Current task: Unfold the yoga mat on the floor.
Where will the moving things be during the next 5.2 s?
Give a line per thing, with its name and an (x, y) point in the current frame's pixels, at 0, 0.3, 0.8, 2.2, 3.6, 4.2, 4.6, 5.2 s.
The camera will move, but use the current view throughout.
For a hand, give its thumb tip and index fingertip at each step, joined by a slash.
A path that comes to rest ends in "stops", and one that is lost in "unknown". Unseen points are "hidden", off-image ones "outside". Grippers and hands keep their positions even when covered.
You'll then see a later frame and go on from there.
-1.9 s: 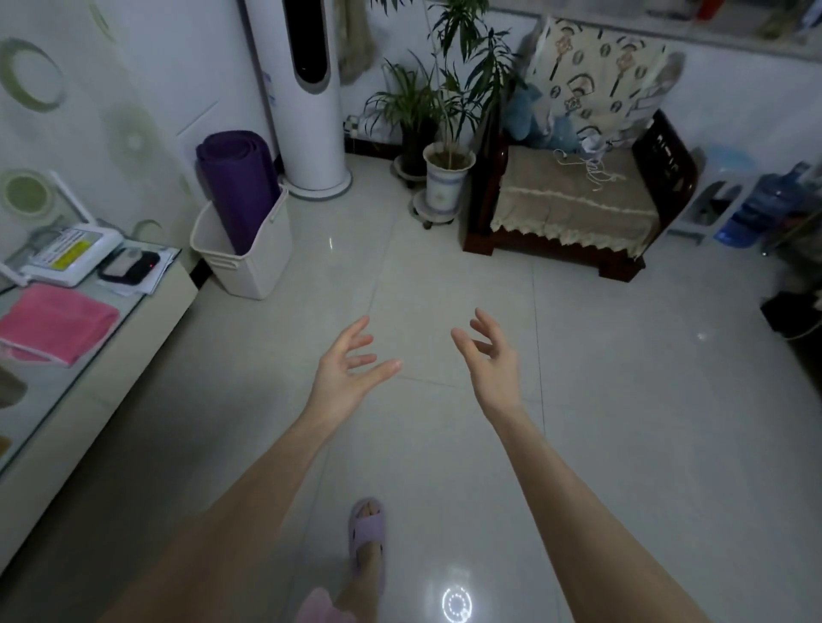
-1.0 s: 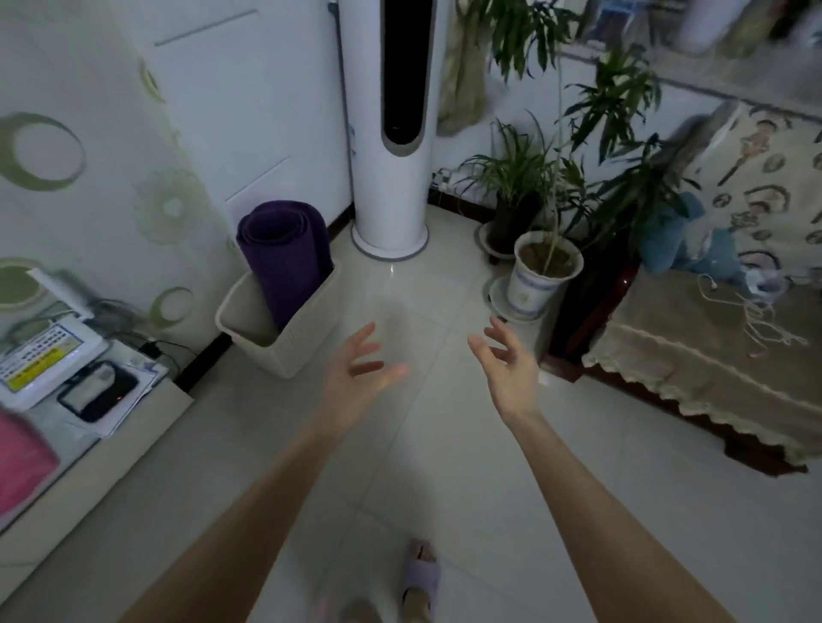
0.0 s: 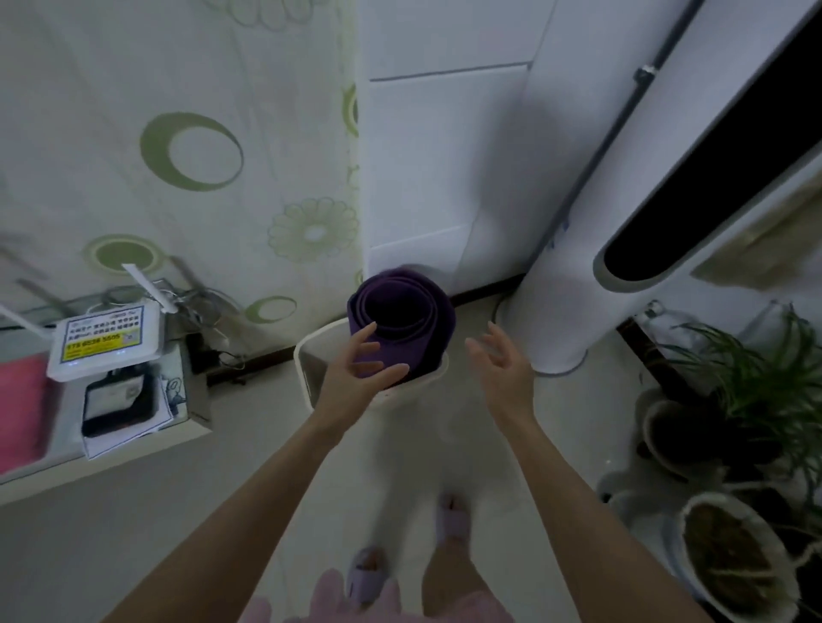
purple yoga mat: (402, 324) (402, 324) (396, 333) (389, 355) (251, 404) outside outside outside
left hand: (410, 366)/(380, 321) (419, 299)/(381, 280) (401, 286)/(371, 273) (376, 318)/(367, 318) (288, 490)/(274, 488) outside unknown
right hand: (469, 338)/(488, 319) (458, 277)/(467, 264) (435, 256)/(438, 247) (410, 282)/(410, 285) (338, 330)/(356, 334) outside unknown

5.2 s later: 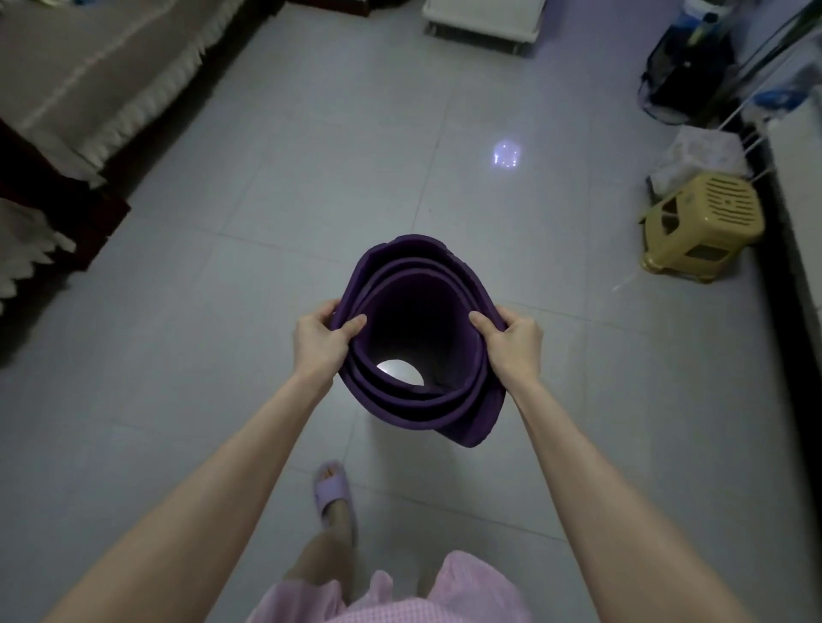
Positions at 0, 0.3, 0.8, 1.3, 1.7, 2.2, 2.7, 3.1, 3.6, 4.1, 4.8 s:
purple yoga mat: (419, 338) (375, 245) (403, 167) (435, 168) (453, 192) (451, 198) (399, 183) (359, 180) (355, 198) (372, 191) (356, 292)
left hand: (364, 318)/(362, 304) (334, 217)/(335, 205) (382, 134)/(387, 128) (437, 139)/(444, 138) (461, 169)/(470, 169) (461, 176)/(469, 177) (415, 162)/(422, 164) (380, 150)/(375, 173) (345, 178)/(349, 185) (355, 171)/(368, 171) (316, 303)/(332, 302)
right hand: (473, 312)/(470, 314) (425, 234)/(426, 234) (443, 174)/(443, 179) (459, 187)/(462, 188) (466, 213)/(474, 214) (463, 216)/(462, 217) (411, 197)/(417, 209) (376, 188)/(374, 212) (346, 196)/(346, 217) (349, 198)/(347, 204) (315, 333)/(318, 347)

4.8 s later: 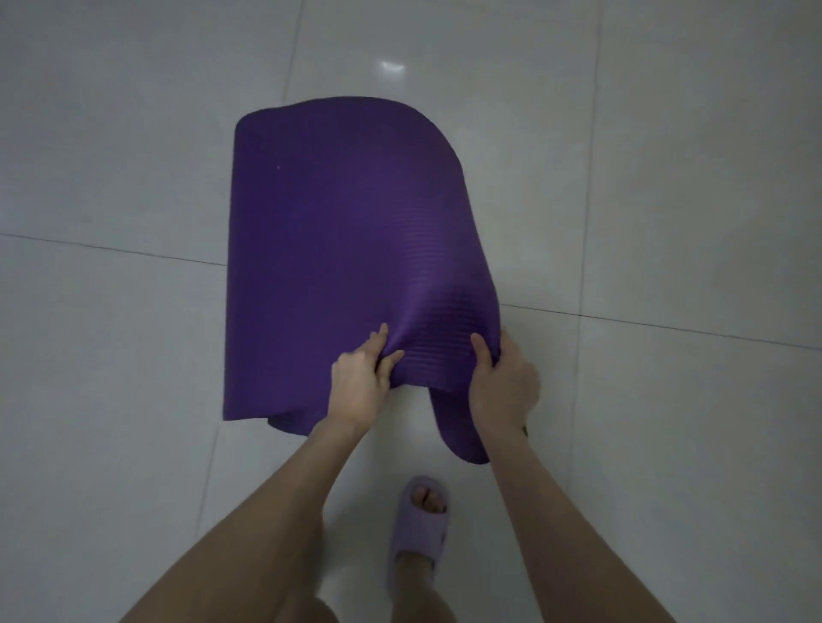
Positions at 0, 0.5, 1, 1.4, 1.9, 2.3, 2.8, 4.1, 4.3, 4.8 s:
purple yoga mat: (360, 263) (362, 269) (357, 267) (378, 281) (403, 298) (410, 304) (372, 295) (338, 297) (329, 296) (325, 293)
left hand: (397, 350)/(384, 322) (395, 379)/(383, 359) (388, 333)/(360, 276) (417, 344)/(402, 294) (416, 348)/(414, 313) (344, 308)/(307, 279) (291, 297)/(255, 303) (254, 313)/(218, 307) (242, 315)/(217, 315) (265, 318)/(237, 320)
right hand: (478, 331)/(491, 328) (452, 360)/(474, 345) (423, 308)/(458, 271) (442, 330)/(471, 305) (440, 327)/(462, 299) (377, 294)/(394, 251) (310, 283)/(288, 225) (262, 286)/(237, 236) (256, 291)/(237, 246) (264, 297)/(244, 260)

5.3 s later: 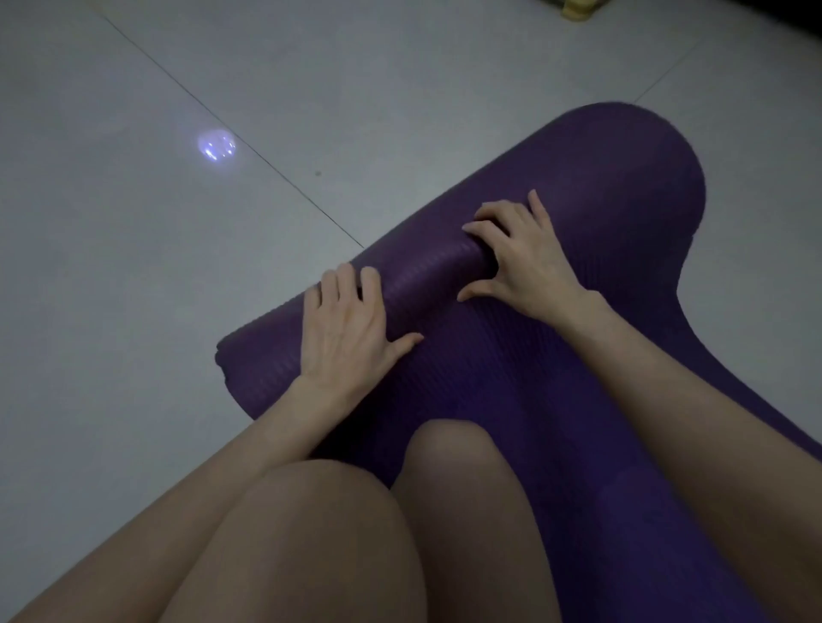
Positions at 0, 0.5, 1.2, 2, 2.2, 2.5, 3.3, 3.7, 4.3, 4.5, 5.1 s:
purple yoga mat: (533, 360) (460, 344) (432, 316) (436, 330) (431, 329) (394, 297) (357, 265) (346, 235) (340, 243) (330, 234) (309, 218)
left hand: (415, 335)/(361, 289) (356, 305)/(322, 284) (346, 289)/(299, 279) (327, 318)/(292, 260) (310, 299)/(284, 257) (279, 261)/(252, 233) (275, 238)/(256, 245) (248, 227)/(206, 206) (229, 211)/(203, 192) (225, 196)/(203, 193) (227, 208)/(226, 214)
right hand: (463, 298)/(472, 228) (388, 283)/(390, 218) (368, 287)/(352, 223) (381, 272)/(374, 212) (363, 264)/(363, 207) (311, 232)/(314, 177) (286, 231)/(299, 206) (289, 206)/(301, 165) (262, 193)/(264, 147) (256, 196)/(263, 156) (240, 191)/(264, 178)

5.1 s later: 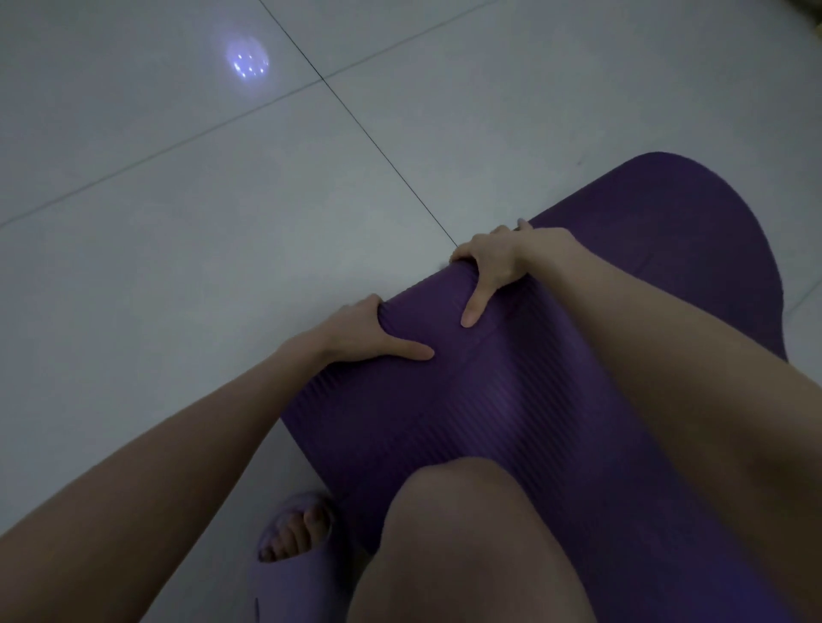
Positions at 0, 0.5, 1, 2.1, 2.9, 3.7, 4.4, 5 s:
purple yoga mat: (559, 392) (567, 382) (519, 366) (480, 330) (462, 316) (452, 300) (438, 301) (433, 297)
left hand: (435, 352)/(396, 319) (423, 365)/(366, 289) (381, 272)/(337, 271) (343, 234)/(315, 249) (345, 258)/(269, 201) (336, 229)/(262, 200) (323, 253)/(280, 201) (328, 256)/(296, 209)
right hand: (459, 330)/(452, 267) (478, 321)/(474, 229) (426, 283)/(416, 205) (387, 243)/(377, 168) (387, 257)/(380, 155) (379, 228)/(376, 146) (371, 240)/(356, 165) (368, 242)/(358, 176)

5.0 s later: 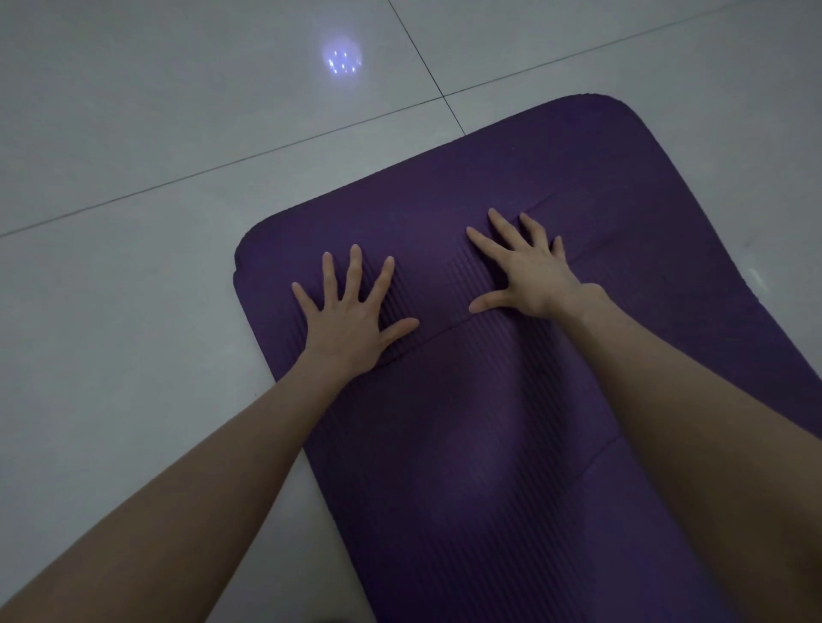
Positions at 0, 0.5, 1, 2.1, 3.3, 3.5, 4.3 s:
purple yoga mat: (520, 372) (519, 362) (512, 378) (608, 562) stops
left hand: (416, 316)/(388, 252) (412, 298)/(387, 234) (431, 305)/(409, 242) (541, 400)/(535, 334) outside outside outside
right hand: (466, 305)/(469, 222) (463, 287)/(464, 210) (490, 309)/(514, 240) (582, 435)/(635, 388) outside outside outside

